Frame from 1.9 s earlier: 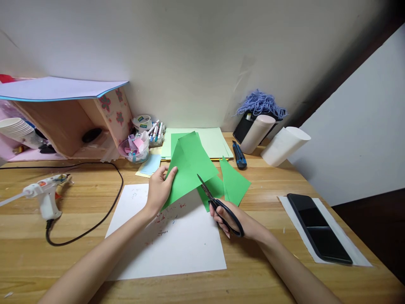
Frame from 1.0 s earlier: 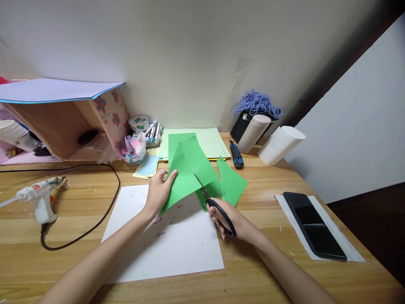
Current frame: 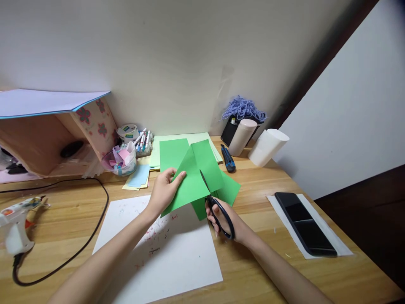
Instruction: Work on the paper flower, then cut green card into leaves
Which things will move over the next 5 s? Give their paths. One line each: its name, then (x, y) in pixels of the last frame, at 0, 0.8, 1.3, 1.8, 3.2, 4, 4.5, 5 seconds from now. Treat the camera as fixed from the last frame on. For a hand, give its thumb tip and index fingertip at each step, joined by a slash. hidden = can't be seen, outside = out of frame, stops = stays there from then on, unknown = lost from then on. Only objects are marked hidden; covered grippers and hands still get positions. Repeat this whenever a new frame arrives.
green card sheet: (191, 178) (192, 183) (189, 188) (193, 193) (194, 200) (193, 203) (195, 208) (195, 212)
left hand: (186, 173)/(183, 179) (189, 176)/(185, 181) (189, 167)/(183, 179) (195, 168)/(185, 178) (201, 172)/(194, 183) (200, 171)/(192, 183) (203, 173)/(195, 186) (207, 175)/(200, 187)
right hand: (213, 205)/(207, 214) (207, 203)/(208, 213) (206, 199)/(206, 212) (211, 203)/(208, 213) stops

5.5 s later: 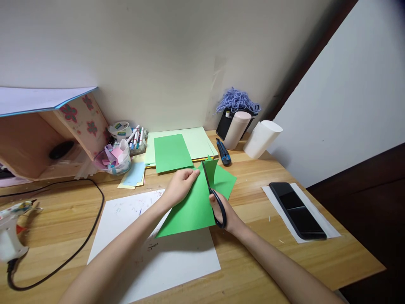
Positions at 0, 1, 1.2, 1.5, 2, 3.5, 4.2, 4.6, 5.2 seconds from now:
black scissors: (213, 193) (239, 171) (234, 172) (233, 169) (229, 177) stops
green card sheet: (192, 207) (219, 182) stops
green card sheet: (171, 153) (171, 153) (172, 151) (169, 148) (177, 181) (184, 198) (144, 189) (158, 177) (158, 183)
left hand: (202, 170)/(195, 183) (184, 170)/(181, 167) (168, 169)/(171, 164) (163, 160)/(166, 156) (184, 200)/(189, 201) (204, 196)/(203, 177) (181, 169)/(163, 175) (182, 169)/(177, 160) (180, 167)/(179, 166)
right hand: (208, 194)/(206, 203) (228, 177)/(231, 174) (232, 177)/(233, 175) (235, 174)/(234, 167) (221, 192)/(215, 176) (210, 180)/(211, 181) (192, 155)/(196, 152) (193, 148)/(199, 139) (195, 153)/(192, 152)

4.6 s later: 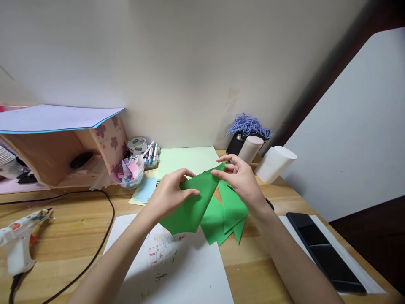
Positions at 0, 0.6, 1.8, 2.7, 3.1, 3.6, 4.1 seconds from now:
green card sheet: (190, 203) (189, 207) (191, 209) (192, 207) (192, 206) (192, 209) (191, 214)
left hand: (200, 191)/(195, 181) (198, 189)/(197, 188) (196, 188)/(195, 190) (198, 188)/(197, 187) (196, 186)/(194, 189) (197, 187)/(191, 191) (197, 191)/(184, 194)
right hand: (213, 171)/(218, 162) (214, 176)/(210, 173) (221, 163)/(219, 165) (221, 162)/(216, 169) (215, 173)/(213, 174) (212, 171)/(211, 176) (221, 159)/(218, 172)

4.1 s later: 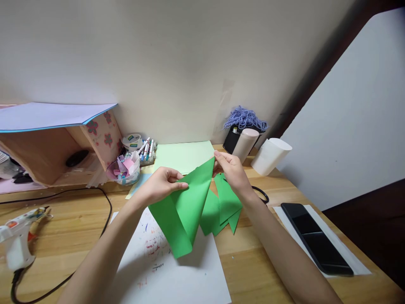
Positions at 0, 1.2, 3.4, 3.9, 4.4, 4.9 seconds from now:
green card sheet: (183, 207) (169, 225) (181, 162) (181, 174) stops
left hand: (190, 185)/(178, 189) (182, 168)/(182, 170) (157, 162)/(145, 145) (175, 165)/(176, 171) (173, 162)/(176, 167) (171, 160)/(169, 171)
right hand: (214, 152)/(211, 165) (176, 196)/(186, 205) (202, 170)/(203, 176) (199, 180)/(205, 187) (196, 180)/(205, 185) (195, 181)/(204, 183)

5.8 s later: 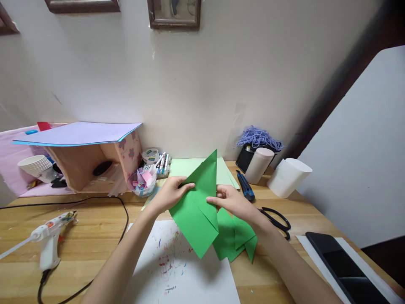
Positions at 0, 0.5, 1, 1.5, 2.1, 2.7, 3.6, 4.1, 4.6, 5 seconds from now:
green card sheet: (199, 207) (200, 207) (201, 223) (201, 227) (199, 235) (196, 229) (197, 227) (196, 232) (174, 213) (201, 215)
left hand: (194, 183)/(186, 193) (197, 186)/(191, 197) (202, 193)/(192, 204) (204, 197)/(188, 203) (204, 204)/(187, 205) (201, 199)/(182, 199) (201, 198)/(185, 201) (202, 198)/(189, 199) (176, 168)/(172, 173) (179, 179)/(176, 181)
right hand: (207, 198)/(210, 201) (212, 185)/(206, 185) (219, 179)/(216, 183) (226, 175)/(223, 176) (240, 174)/(239, 188) (228, 176)/(222, 179) (218, 179)/(222, 192) (205, 200)/(217, 210) (194, 211)/(204, 222) (223, 199)/(224, 207)

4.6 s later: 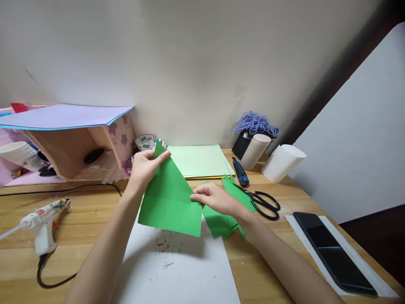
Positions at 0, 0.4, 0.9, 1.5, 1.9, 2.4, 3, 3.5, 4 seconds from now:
black scissors: (257, 199) (257, 199) (260, 198) (262, 198) (272, 190) (247, 209) stops
green card sheet: (170, 198) (197, 199) (230, 220) (220, 179) (209, 157) (214, 157) (224, 166) (224, 166) (219, 169)
left hand: (171, 153)/(167, 159) (175, 165)/(172, 167) (214, 208)/(209, 203) (208, 184)/(200, 189) (198, 170)/(192, 175) (203, 171)/(198, 176) (209, 178)/(203, 186) stops
right hand: (191, 196)/(201, 206) (219, 184)/(220, 191) (245, 194)/(242, 198) (265, 207)/(263, 200) (255, 193)/(257, 197) (249, 212)/(228, 225) (247, 208)/(229, 221) (247, 208)/(229, 221) (237, 209)/(231, 220)

